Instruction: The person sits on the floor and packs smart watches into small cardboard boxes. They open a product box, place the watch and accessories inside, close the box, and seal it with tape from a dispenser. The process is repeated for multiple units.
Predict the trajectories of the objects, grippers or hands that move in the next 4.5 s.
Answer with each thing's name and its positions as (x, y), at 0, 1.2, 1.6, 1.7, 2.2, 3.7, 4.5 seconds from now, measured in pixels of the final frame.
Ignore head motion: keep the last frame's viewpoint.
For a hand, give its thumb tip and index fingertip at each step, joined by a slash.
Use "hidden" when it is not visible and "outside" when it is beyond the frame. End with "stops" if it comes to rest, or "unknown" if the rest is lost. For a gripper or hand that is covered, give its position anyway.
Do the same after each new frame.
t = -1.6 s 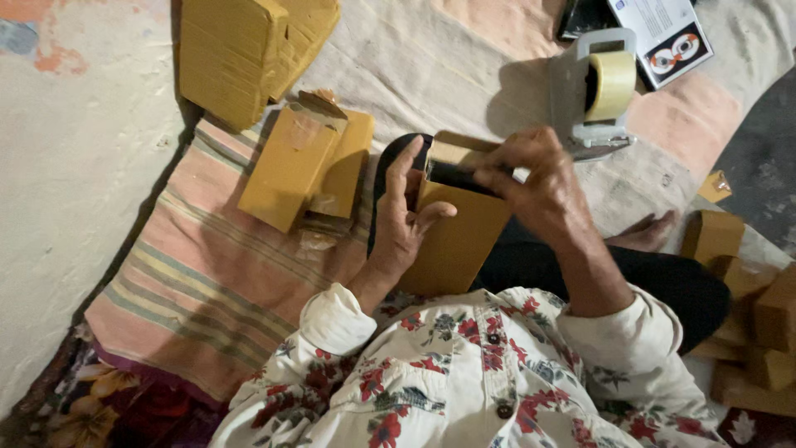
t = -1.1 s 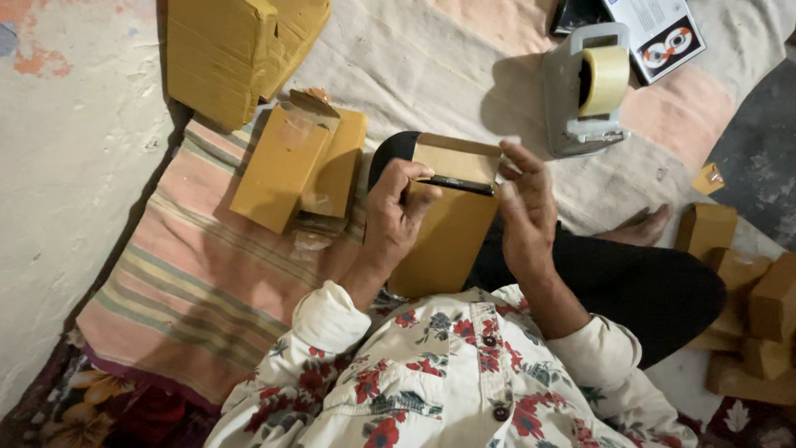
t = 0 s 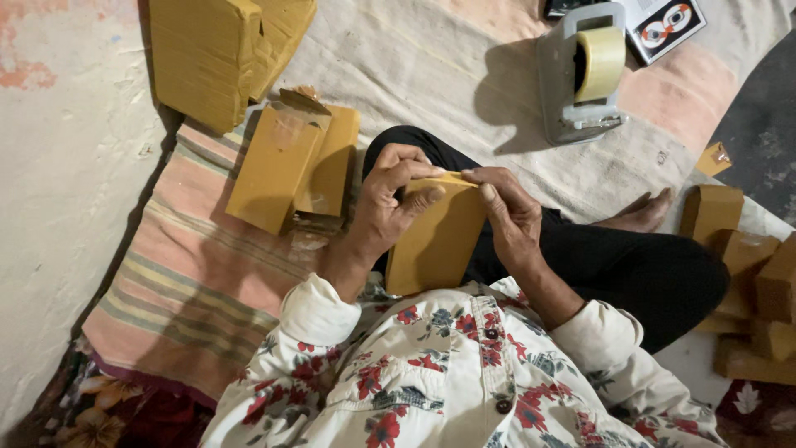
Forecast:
small brown cardboard box: (435, 236) (497, 219) (500, 220) (497, 218) (501, 214) (447, 147) (470, 155)
left hand: (444, 189)/(438, 165) (529, 187)/(538, 164) (533, 180)/(529, 151) (534, 177)/(528, 149) (534, 177)/(528, 149) (446, 174)/(455, 150) (440, 206)/(473, 130)
right hand: (485, 183)/(470, 175) (596, 123)/(593, 140) (592, 161)/(587, 175) (593, 167)/(587, 180) (574, 175)/(571, 187) (469, 157)/(473, 182) (460, 180)/(465, 181)

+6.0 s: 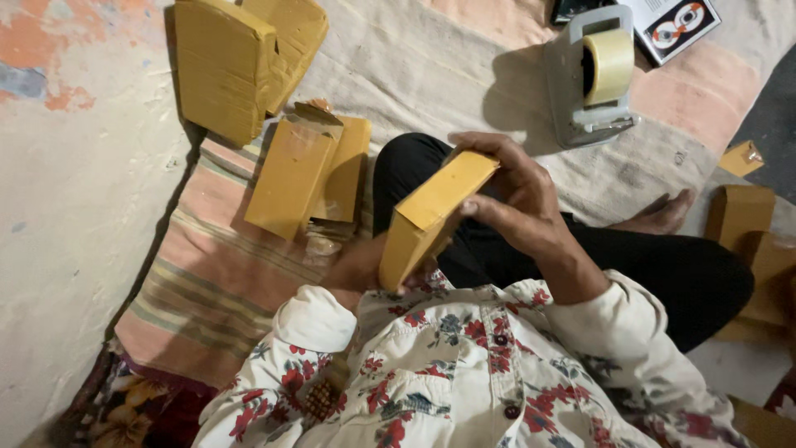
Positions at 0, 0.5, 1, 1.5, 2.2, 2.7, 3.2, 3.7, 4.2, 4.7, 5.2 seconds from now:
small brown cardboard box: (429, 214) (457, 241) (505, 233) (522, 226) (526, 221) (523, 215) (488, 114) (439, 159) (445, 159) (442, 154) (400, 161)
left hand: (372, 206)/(401, 196) (474, 186)/(468, 155) (551, 184)/(552, 175) (560, 181)/(559, 172) (565, 175)/(563, 166) (559, 161)/(555, 148) (485, 143)/(465, 142) (430, 186)/(410, 176) (429, 192)/(449, 159) (419, 207)/(438, 126) (382, 121)/(354, 103)
right hand: (463, 200)/(472, 128) (495, 175)/(484, 158) (623, 147)/(627, 148) (596, 118)/(603, 139) (601, 166)/(598, 176) (588, 186)/(595, 190) (589, 158)/(583, 177) (441, 175)/(457, 184) (443, 184)/(454, 194) (443, 176)/(456, 186) (434, 161)/(439, 142)

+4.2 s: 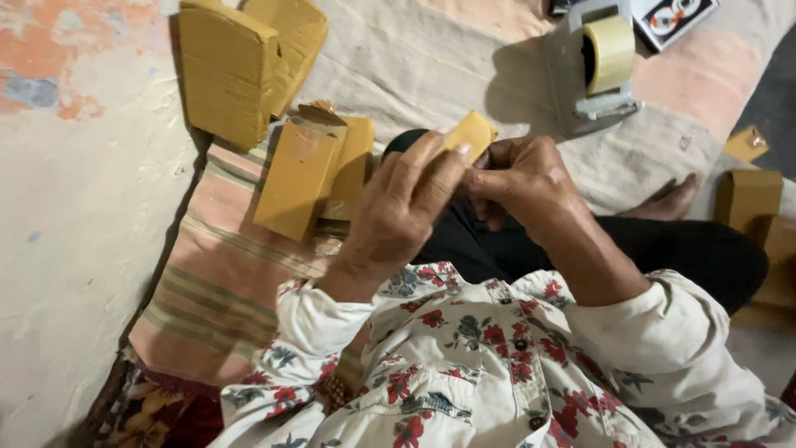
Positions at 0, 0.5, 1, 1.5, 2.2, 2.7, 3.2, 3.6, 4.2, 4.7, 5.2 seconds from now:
small brown cardboard box: (458, 144) (454, 140) (411, 153) (419, 179) (415, 189) (462, 111) (471, 64) (475, 76) stops
left hand: (441, 178)/(462, 143) (431, 194)/(451, 110) (393, 112)/(365, 96) (409, 189)/(384, 150) (418, 233)/(388, 181) (416, 73)/(401, 64) (444, 40)/(424, 30) (460, 66)/(442, 45) (459, 97)/(471, 25) (470, 52)/(459, 39) (460, 56)/(458, 44)
right hand: (456, 169)/(465, 181) (453, 168)/(466, 178) (444, 153)/(448, 135) (466, 151)/(471, 150) (464, 152)/(468, 151) (524, 109)/(525, 108) (502, 54)/(538, 39) (510, 44)/(515, 46) (463, 64)/(480, 26) (474, 63)/(495, 36) (466, 48)/(469, 35)

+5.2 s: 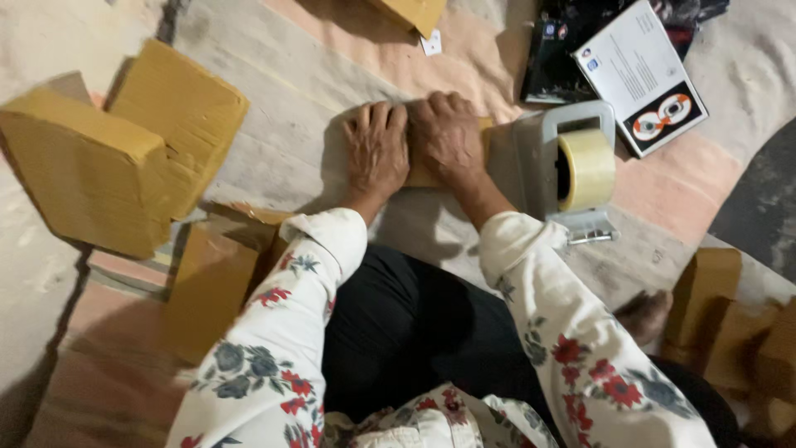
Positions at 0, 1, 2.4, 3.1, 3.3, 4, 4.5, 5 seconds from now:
small brown cardboard box: (425, 149) (420, 127) (416, 135) (438, 138) (432, 126) (430, 118) stops
left hand: (403, 129)/(400, 113) (391, 141)/(382, 95) (350, 136)/(323, 93) (386, 138)/(363, 97) (399, 156)/(356, 93) (433, 89)/(385, 62) (416, 85)/(387, 77) (404, 74)/(385, 76)
right hand: (409, 122)/(413, 105) (450, 139)/(473, 108) (346, 144)/(358, 91) (355, 156)/(374, 104) (360, 116)/(376, 62) (436, 106)/(478, 87) (447, 85)/(474, 89) (467, 69)/(485, 72)

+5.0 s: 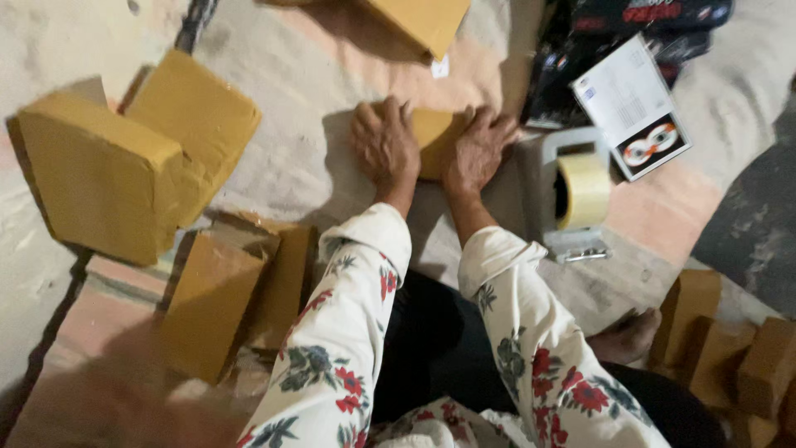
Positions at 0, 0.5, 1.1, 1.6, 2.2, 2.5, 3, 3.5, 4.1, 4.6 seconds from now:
small brown cardboard box: (435, 142) (446, 136) (438, 146) (437, 137) (430, 170) (434, 165) (482, 282) (487, 271) (492, 261) (523, 290)
left hand: (413, 103)/(394, 103) (415, 135)/(396, 141) (427, 115)/(391, 96) (417, 97)/(394, 100) (418, 157)/(391, 149) (396, 132)/(380, 138) (421, 221)/(425, 186) (494, 287)/(423, 218) (499, 256)/(413, 194) (464, 259)/(443, 213)
right hand: (471, 101)/(487, 105) (500, 152)/(510, 147) (486, 118)/(498, 120) (481, 109)/(496, 116) (454, 162)/(469, 166) (446, 187)/(482, 170) (435, 243)/(430, 187) (499, 238)/(576, 234) (525, 245)/(602, 222) (579, 310)/(557, 297)

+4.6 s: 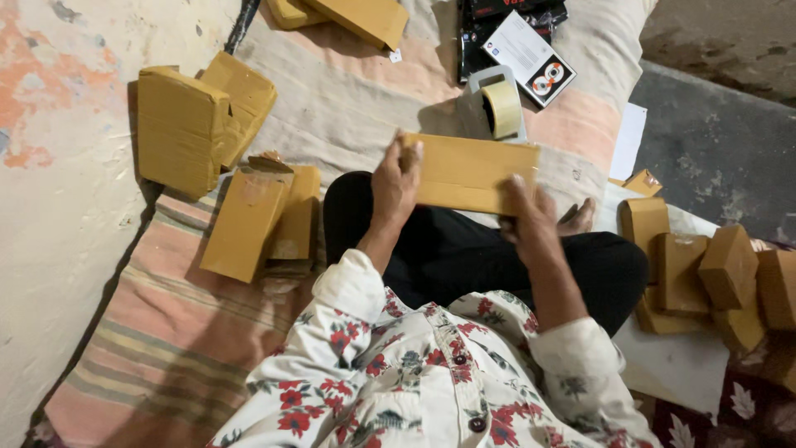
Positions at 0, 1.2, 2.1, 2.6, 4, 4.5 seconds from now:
smart watch box base with white tray: (529, 60) (529, 60) (557, 28) (408, 97) (417, 122) (423, 127)
black smart watch box lid: hidden hidden (559, 25) (406, 93) (376, 88) (368, 106)
left hand: (417, 140)/(403, 126) (401, 181)/(381, 164) (387, 171)/(369, 174) (379, 166)/(364, 160) (375, 109)/(366, 115) (368, 118)/(348, 109)
right hand: (514, 179)/(504, 189) (652, 196)/(647, 195) (570, 45)/(561, 45) (423, 115)/(418, 116) (439, 138)/(432, 139) (438, 148)/(436, 144)

